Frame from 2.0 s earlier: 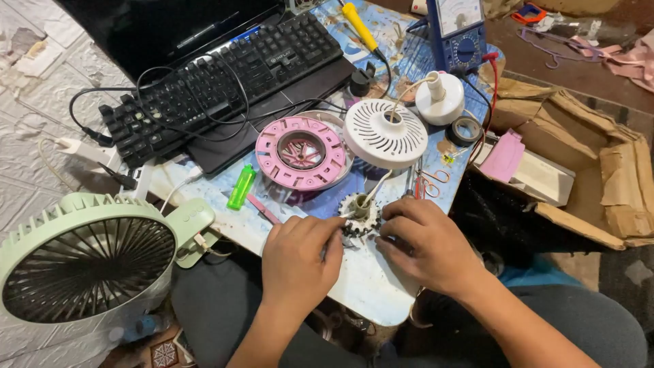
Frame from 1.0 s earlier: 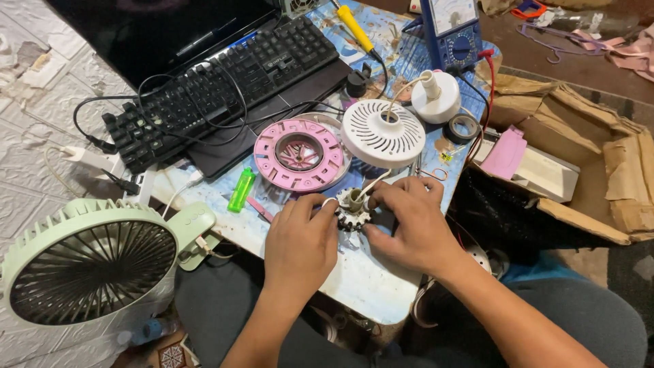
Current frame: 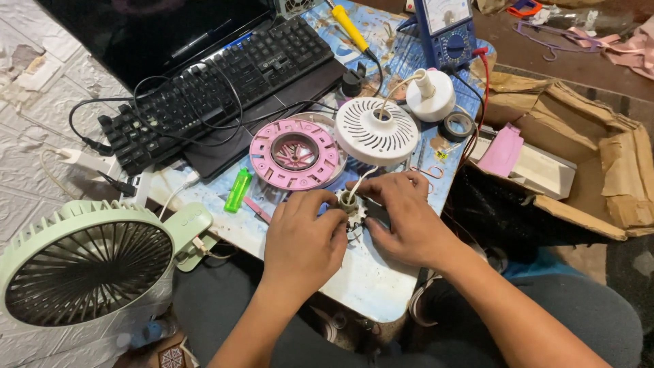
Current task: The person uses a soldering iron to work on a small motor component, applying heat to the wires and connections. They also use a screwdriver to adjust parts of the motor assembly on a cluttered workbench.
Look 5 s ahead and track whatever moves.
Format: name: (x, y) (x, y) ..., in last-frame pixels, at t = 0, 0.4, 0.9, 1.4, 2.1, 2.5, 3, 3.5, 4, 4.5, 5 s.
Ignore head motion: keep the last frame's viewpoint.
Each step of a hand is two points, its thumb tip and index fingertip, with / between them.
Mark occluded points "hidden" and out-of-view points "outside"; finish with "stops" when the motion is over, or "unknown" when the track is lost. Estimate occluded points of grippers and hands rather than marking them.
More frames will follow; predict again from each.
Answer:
left hand: (339, 225)/(341, 219) (341, 222)/(342, 219) (338, 227)/(337, 213) (330, 222)/(338, 215) (340, 223)/(345, 217) (346, 228)/(340, 221) (348, 227)/(339, 221) (313, 229)/(317, 222) (265, 270)/(274, 260) (316, 341)/(318, 334) (342, 313)/(340, 311)
right hand: (370, 221)/(362, 189) (369, 221)/(360, 189) (359, 225)/(368, 218) (348, 227)/(353, 221) (356, 222)/(360, 218) (354, 225)/(360, 220) (354, 224)/(361, 221) (378, 220)/(392, 217) (452, 178)/(457, 176) (435, 224)/(434, 220) (462, 199)/(463, 195)

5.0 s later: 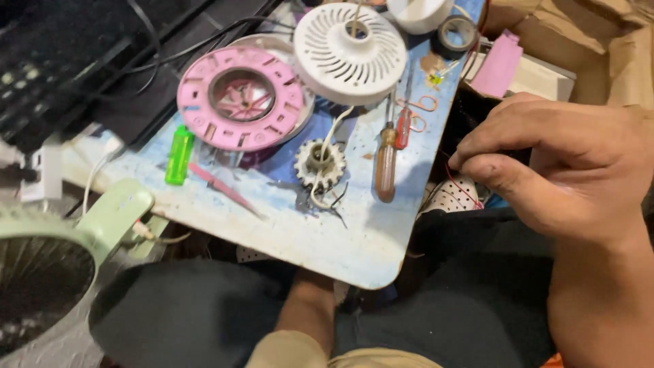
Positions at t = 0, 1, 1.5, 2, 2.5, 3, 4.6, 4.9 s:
small solder wire spool: hidden hidden (320, 298) (284, 244) (263, 189) (250, 170) (244, 172) (244, 172)
left hand: (329, 266)/(328, 263) (350, 230)/(344, 232) (319, 321)/(319, 323) (250, 282)/(237, 231) (253, 223)/(236, 191) (265, 197)/(246, 170) (266, 237)/(267, 219) (241, 240)/(242, 217)
right hand: (466, 157)/(467, 149) (461, 266)/(426, 223) (327, 357)/(322, 324) (302, 265)/(291, 268) (277, 246)/(280, 227) outside unknown

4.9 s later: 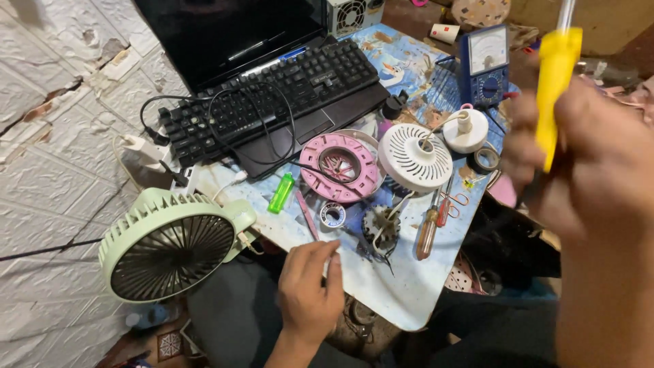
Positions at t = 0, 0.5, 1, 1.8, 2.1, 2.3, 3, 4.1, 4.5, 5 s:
yellow-handled soldering iron: (560, 46) (451, 227) (438, 230) (444, 238) (453, 273) (467, 296) (458, 309) (460, 314) (452, 315) (448, 314)
pink tweezers: (307, 214) (302, 221) (367, 294) (448, 271) (540, 268) (549, 265) (571, 265) (544, 281) (540, 287) (546, 280)
left hand: (336, 257)/(337, 242) (300, 253)/(321, 243) (358, 270)/(362, 266) (430, 249)/(446, 248) (435, 278)/(450, 289) (453, 300)/(460, 312) (445, 303)/(451, 329) (453, 310)/(456, 329) (445, 305)/(440, 339) (438, 302)/(431, 347)
right hand: (567, 90)/(530, 65) (455, 254)/(436, 229) (428, 266)/(408, 253) (470, 290)/(436, 276) (548, 287)/(541, 263) (562, 280)/(545, 268) (571, 287)/(563, 280) (550, 296)/(537, 291) (555, 294)/(540, 299) (543, 288)/(533, 290)

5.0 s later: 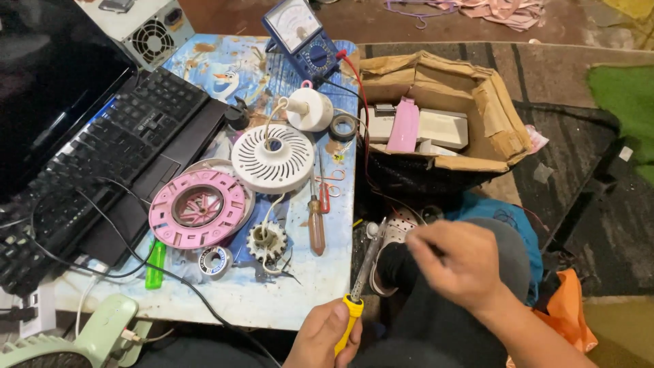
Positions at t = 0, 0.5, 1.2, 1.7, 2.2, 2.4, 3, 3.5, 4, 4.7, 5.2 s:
yellow-handled soldering iron: (353, 306) (347, 315) (341, 310) (313, 307) (263, 309) (267, 308) (279, 312) (331, 329) (333, 335) stops
pink tweezers: (411, 234) (403, 234) (379, 241) (380, 200) (328, 152) (330, 163) stops
amber-handled screwdriver: (316, 217) (316, 217) (316, 217) (316, 217) (316, 217) (316, 217) (323, 216) (412, 274) (416, 262) (400, 260) (396, 261)
left hand: (343, 297)/(359, 340) (334, 299)/(352, 346) (330, 296)/(348, 344) (312, 305)/(328, 312) (253, 314)/(288, 301) (258, 311)/(293, 302) (267, 308)/(305, 313) (321, 327)/(347, 345) (322, 328)/(345, 355) stops
right hand: (414, 241)/(412, 244) (414, 233)/(413, 238) (396, 241)/(400, 241) (397, 209)/(395, 192) (337, 170)/(338, 165) (336, 194)/(341, 188) (326, 231)/(336, 206) (437, 280)/(414, 265) (442, 268)/(409, 250) (425, 260)/(396, 253) (419, 263)/(394, 256)

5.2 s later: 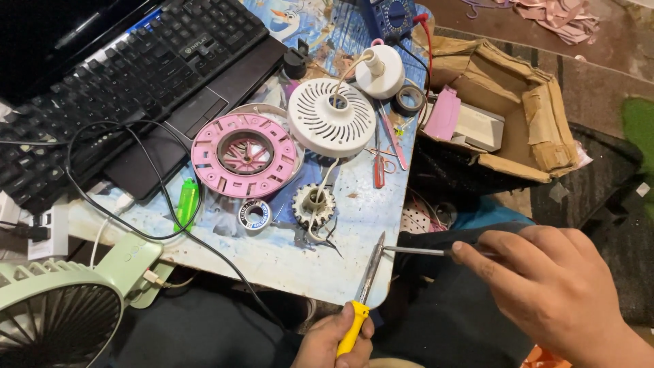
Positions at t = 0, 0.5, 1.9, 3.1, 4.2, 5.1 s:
amber-handled screwdriver: (458, 252) (448, 269) (447, 255) (467, 265) (452, 260) (450, 259)
left hand: (348, 302)/(369, 332) (349, 302)/(370, 332) (355, 304)/(378, 334) (375, 337)/(377, 322) (373, 330)/(383, 334) (372, 331)/(382, 337)
right hand: (483, 259)/(458, 247) (472, 287)/(442, 277) (493, 275)/(445, 258) (514, 290)/(467, 266) (493, 315)/(453, 273) (480, 286)/(452, 263)

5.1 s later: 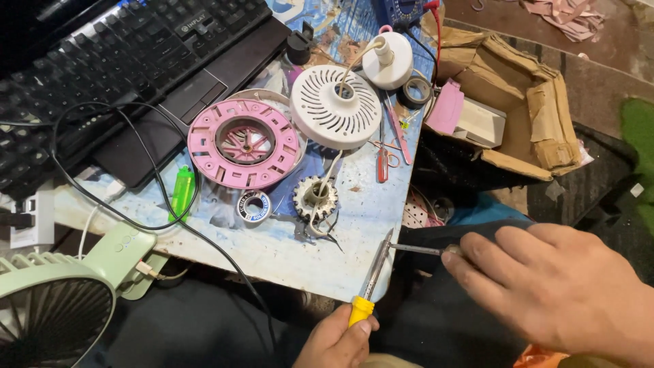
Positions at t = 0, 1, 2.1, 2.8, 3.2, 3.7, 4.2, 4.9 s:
yellow-handled soldering iron: (362, 306) (289, 257) (255, 207) (397, 233) (406, 232) (402, 232) (399, 234) (410, 237)
small solder wire spool: (253, 206) (253, 206) (253, 206) (253, 206) (253, 206) (253, 206) (226, 204) (221, 210)
amber-handled screwdriver: (452, 252) (441, 133) (319, 28) stops
left hand: (368, 322)/(377, 328) (301, 288)/(309, 248) (274, 230)/(276, 195) (394, 258)/(391, 249) (379, 259)/(381, 242) (327, 236)/(320, 228) (263, 215)/(255, 211) (263, 209)/(276, 214)
right hand: (480, 281)/(453, 257) (460, 146)/(447, 120) (323, 10)/(326, 7) (403, 264)/(406, 254) (394, 266)/(403, 247) (386, 278)/(401, 255) (396, 281)/(399, 257) (414, 274)/(416, 252)

